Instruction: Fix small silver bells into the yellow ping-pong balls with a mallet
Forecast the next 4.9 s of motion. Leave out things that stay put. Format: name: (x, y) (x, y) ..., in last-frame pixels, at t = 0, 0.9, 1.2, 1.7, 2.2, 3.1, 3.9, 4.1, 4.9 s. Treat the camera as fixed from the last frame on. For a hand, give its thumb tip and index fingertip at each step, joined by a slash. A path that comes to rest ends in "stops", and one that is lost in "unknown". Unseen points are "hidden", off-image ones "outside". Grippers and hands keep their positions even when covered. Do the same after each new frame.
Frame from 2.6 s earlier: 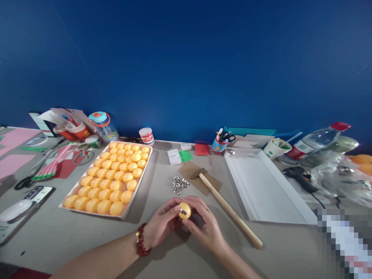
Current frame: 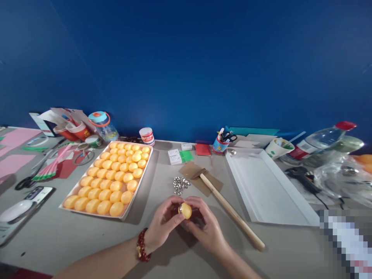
yellow ping-pong ball with silver studs: (185, 211) (174, 195) (172, 196) (173, 198) (176, 199) (185, 201) stops
small silver stud: hidden hidden hidden (189, 185) (190, 199) (192, 203) stops
left hand: (215, 215)/(217, 205) (203, 198)/(205, 189) (207, 202)/(206, 193) (205, 201)/(208, 191) (206, 203)/(209, 191) (215, 212)/(216, 197) stops
right hand: (219, 221)/(218, 206) (226, 208)/(221, 201) (227, 194)/(223, 191) (226, 186)/(225, 190) (223, 196)/(227, 199) (225, 207)/(225, 209) stops

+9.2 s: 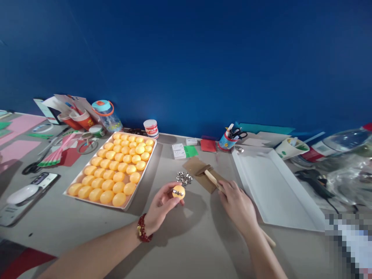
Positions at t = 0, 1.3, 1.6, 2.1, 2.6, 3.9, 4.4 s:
yellow ping-pong ball with silver studs: (178, 193) (177, 191) (176, 189) (174, 186) stops
wooden-handled hammer: (232, 199) (218, 204) (218, 204) (216, 206) stops
left hand: (211, 199)/(212, 186) (209, 194)/(211, 186) (209, 192)/(210, 184) (206, 189)/(207, 180) (206, 189)/(207, 180) (209, 190)/(208, 181) (209, 190)/(209, 181)
right hand: (257, 191)/(252, 185) (242, 196)/(237, 190) (242, 197)/(235, 191) (240, 200)/(234, 194) stops

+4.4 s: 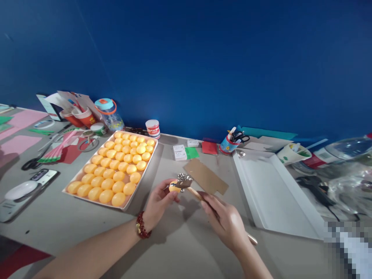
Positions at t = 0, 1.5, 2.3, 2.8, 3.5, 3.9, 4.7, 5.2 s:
wooden-handled hammer: (215, 210) (214, 210) (213, 211) (213, 211) (213, 210) (212, 210) (227, 199) (233, 203)
right hand: (240, 205)/(231, 196) (238, 206)/(230, 197) (238, 207)/(229, 197) (237, 207)/(228, 198) (238, 205)/(230, 196) (238, 206)/(230, 197) (250, 193)/(246, 185) (253, 191)/(250, 186)

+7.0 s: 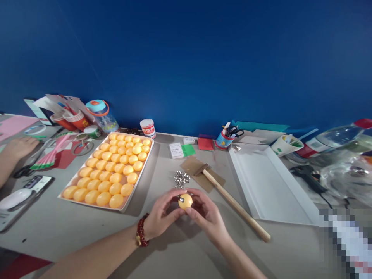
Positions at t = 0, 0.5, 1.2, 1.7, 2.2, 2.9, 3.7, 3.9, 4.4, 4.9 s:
yellow ping-pong ball with silver studs: (185, 201) (185, 201) (183, 199) (184, 203) (185, 207) (183, 204) (182, 202) (179, 198) (177, 198) (176, 198)
left hand: (214, 212)/(218, 194) (213, 209)/(218, 195) (212, 205)/(216, 192) (216, 213)/(220, 196) (217, 216)/(221, 201) (216, 213)/(218, 198) (217, 210)/(216, 197) (213, 204)/(212, 192) (210, 204)/(211, 193) (210, 202)/(211, 192)
right hand: (221, 209)/(218, 193) (224, 205)/(218, 193) (226, 200)/(218, 194) (222, 205)/(217, 196) (221, 208)/(215, 196) (222, 205)/(216, 195) (222, 203)/(216, 197) (223, 201)/(218, 194) (223, 200)/(214, 187) (230, 195)/(222, 188)

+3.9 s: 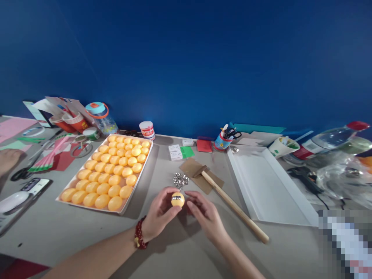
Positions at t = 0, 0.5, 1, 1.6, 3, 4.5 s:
small silver stud: hidden hidden hidden (189, 187) (189, 197) (188, 198)
right hand: (222, 203)/(217, 196) (222, 202)/(213, 188) (229, 196)/(221, 190) (228, 196)/(221, 191) (223, 200)/(223, 200) (223, 200)/(225, 202)

